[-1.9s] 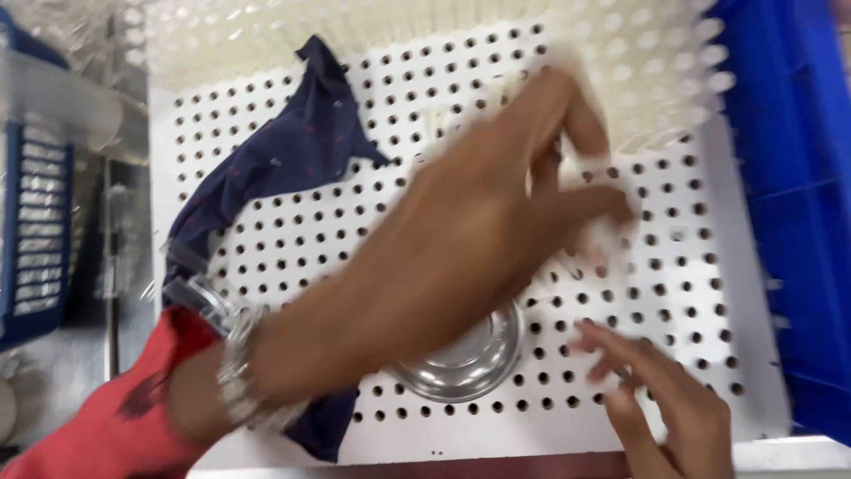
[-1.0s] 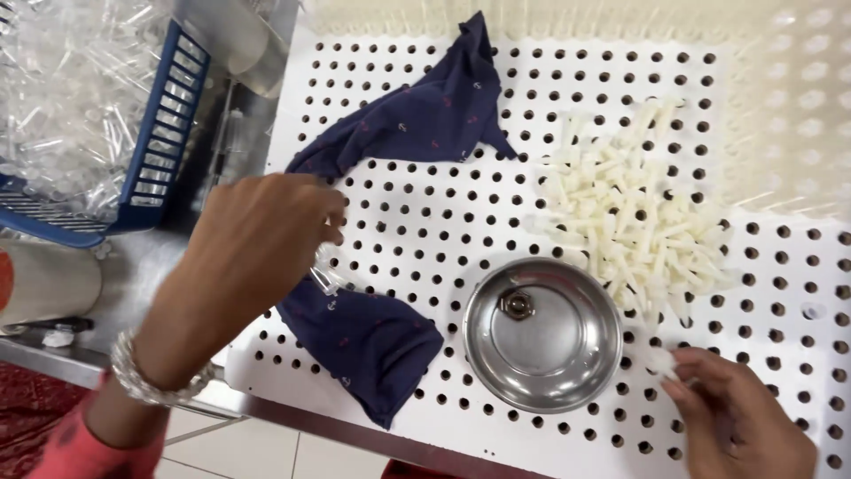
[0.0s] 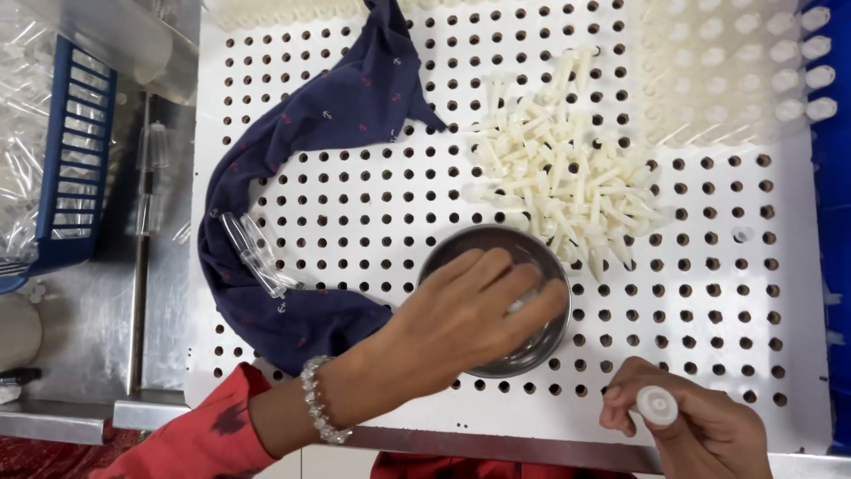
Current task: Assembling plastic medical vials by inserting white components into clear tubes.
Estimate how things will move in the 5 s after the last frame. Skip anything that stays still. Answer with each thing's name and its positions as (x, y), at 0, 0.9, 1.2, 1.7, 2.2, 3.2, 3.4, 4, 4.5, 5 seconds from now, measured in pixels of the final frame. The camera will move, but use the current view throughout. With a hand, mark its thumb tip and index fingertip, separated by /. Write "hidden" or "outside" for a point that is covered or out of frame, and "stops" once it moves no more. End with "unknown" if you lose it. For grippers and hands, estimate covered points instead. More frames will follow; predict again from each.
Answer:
white plastic insert: (656, 404) (567, 408) (594, 415) (713, 292) outside stops
clear plastic tube: (519, 306) (553, 399) (573, 405) hidden hidden hidden hidden hidden hidden hidden
white plastic insert: hidden hidden hidden hidden (701, 270) (708, 315) (731, 318) (665, 365) (571, 371) (656, 368)
clear plastic tube: hidden hidden hidden hidden hidden (341, 220) (373, 236) (486, 293) (560, 369) (644, 348)
left hand: (487, 319)/(553, 290) (507, 398)/(548, 402) (535, 371)/(559, 378) outside (398, 208)/(444, 184) (353, 227)/(360, 203) (410, 242)/(428, 221) (488, 311)/(532, 299) (531, 371)/(536, 354) (654, 350)/(665, 340)
right hand: (660, 391)/(623, 390) (587, 396)/(571, 395) (583, 421)/(578, 447) (662, 268)/(685, 252) (705, 285)/(716, 271) (745, 335)/(742, 333) (737, 335)/(746, 323) (661, 365)/(639, 359) (616, 381)/(590, 347) (612, 407)/(596, 408)

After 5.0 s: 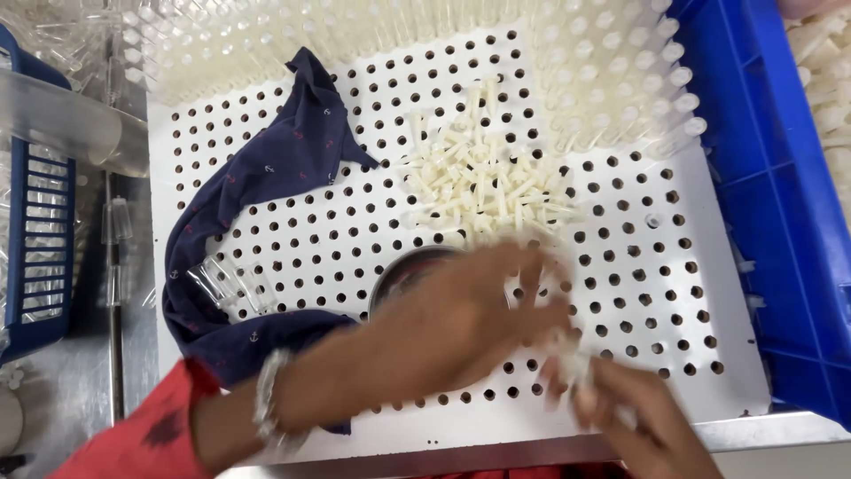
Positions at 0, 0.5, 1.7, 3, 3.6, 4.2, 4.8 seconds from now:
white plastic insert: hidden hidden (602, 296) (538, 363) (525, 419) hidden hidden
clear plastic tube: hidden hidden hidden (474, 371) (513, 406) hidden hidden
left hand: (549, 346)/(556, 335) (658, 122)/(658, 129) (206, 310)/(247, 296) (457, 383)/(469, 366) (467, 400)/(490, 411) (655, 146)/(644, 150) (588, 157)/(653, 129)
right hand: (551, 406)/(541, 410) (540, 292)/(574, 284) (627, 310)/(620, 286) (535, 370)/(534, 358) (535, 414)/(536, 440) (527, 302)/(533, 266) (534, 282)/(538, 264)

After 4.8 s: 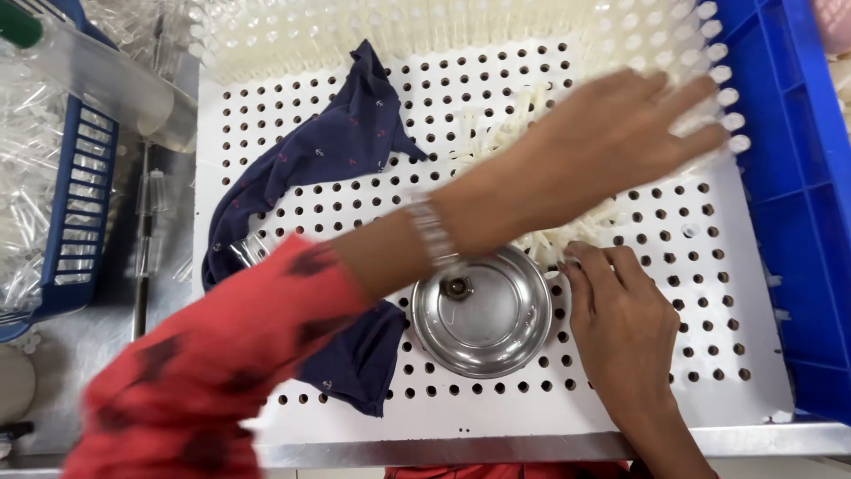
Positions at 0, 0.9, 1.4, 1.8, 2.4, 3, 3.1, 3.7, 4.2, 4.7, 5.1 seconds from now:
white plastic insert: hidden (635, 317) (623, 344) (559, 357) (571, 383) (548, 404) (546, 398) hidden hidden hidden hidden
clear plastic tube: hidden (340, 198) (464, 304) (483, 344) (537, 385) (534, 394) (533, 395) hidden hidden hidden hidden
white plastic insert: hidden hidden hidden hidden hidden hidden hidden hidden (572, 261) (601, 313) (608, 339)
clear plastic tube: hidden hidden (418, 194) (418, 194) (418, 194) (418, 194) (418, 194) (418, 194) (394, 202) (374, 208) (461, 305)
left hand: (635, 152)/(703, 128) (333, 229)/(356, 211) (458, 322)/(501, 313) (493, 345)/(490, 329) (542, 409)/(490, 401) (519, 413)/(517, 403) (508, 392)/(520, 393) (663, 153)/(647, 153) (365, 193)/(400, 190) (378, 241)/(389, 230) (457, 325)/(480, 309)
right hand: (569, 267)/(575, 250) (652, 327)/(652, 321) (630, 350)/(637, 337) (563, 365)/(559, 341) (609, 388)/(588, 353) (573, 413)/(559, 406) (557, 409)/(554, 407) (561, 272)/(562, 243) (585, 268)/(588, 250) (612, 311)/(614, 303) (615, 339)/(619, 321)

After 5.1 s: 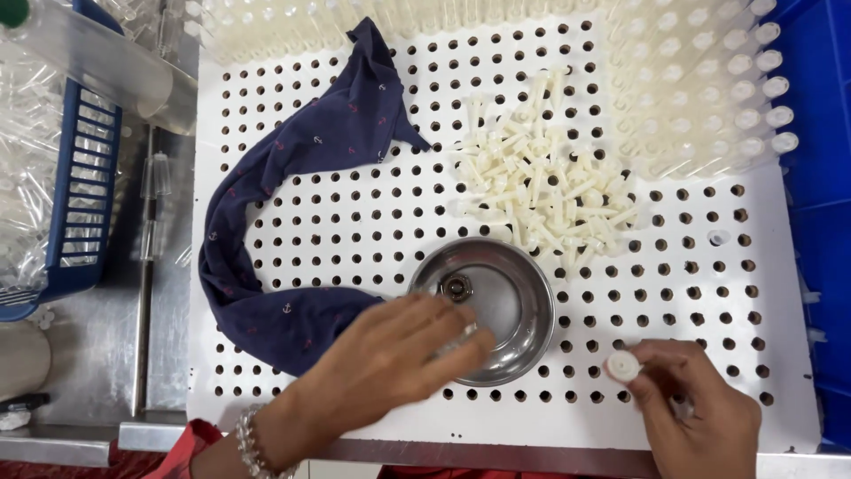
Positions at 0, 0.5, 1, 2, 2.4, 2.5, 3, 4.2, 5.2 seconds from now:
white plastic insert: (622, 366) (547, 390) (561, 416) hidden hidden hidden hidden hidden hidden
clear plastic tube: (463, 337) (509, 391) (536, 417) hidden hidden hidden hidden hidden hidden
pile of white plastic inserts: (543, 180) (543, 180) (543, 180) (543, 180) (543, 180) (581, 208) (575, 226) (584, 247) (545, 252)
left hand: (459, 354)/(484, 341) (515, 405)/(494, 385) (552, 432)/(510, 423) (629, 145)/(647, 138) (648, 162)/(670, 150) (638, 172)/(661, 167) (589, 168)/(615, 131) (616, 187)/(602, 167) (495, 217)/(559, 170)
right hand: (630, 366)/(635, 348) (560, 387)/(550, 368) (604, 437)/(565, 398) (629, 308)/(648, 275) (622, 233)/(663, 191) (618, 238)/(655, 199) (561, 286)/(583, 221) (603, 246)/(646, 196) (617, 245)/(653, 202)

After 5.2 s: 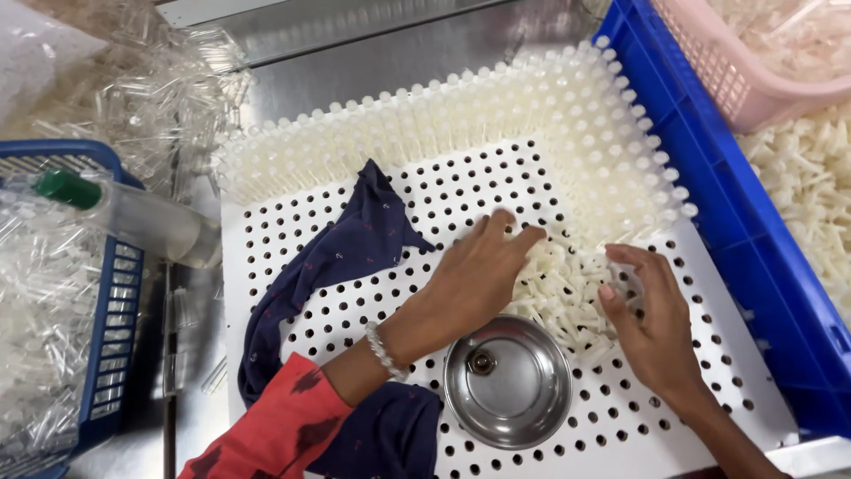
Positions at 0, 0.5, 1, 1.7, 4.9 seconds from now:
pile of white plastic inserts: (561, 286) (564, 310) (573, 317) (589, 308) (595, 310)
left hand: (505, 283)/(544, 241) (554, 269)/(553, 255) (554, 280)/(556, 288) (540, 303)/(592, 256) (302, 333)/(305, 315)
right hand: (599, 288)/(614, 254) (624, 272)/(616, 251) (618, 276)/(613, 256) (586, 383)/(594, 312) (675, 26)/outside

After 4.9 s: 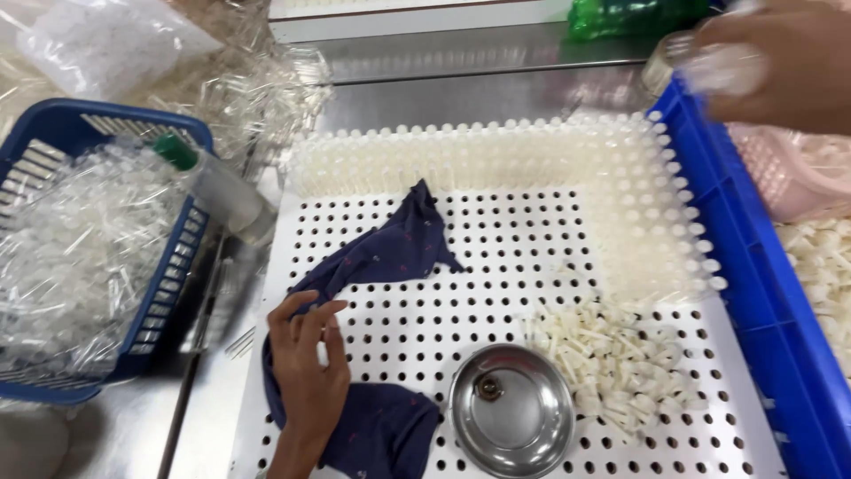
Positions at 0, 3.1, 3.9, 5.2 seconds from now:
handful of clear plastic tubes: (718, 67) (346, 323) (309, 341) (349, 315)
left hand: (328, 320)/(335, 304) (262, 329)/(274, 314) (248, 348)/(258, 331) (250, 330)/(265, 325)
right hand: (740, 114)/(715, 56) (707, 144)/(695, 95) (330, 366)/(280, 318) (788, 143)/(766, 122)

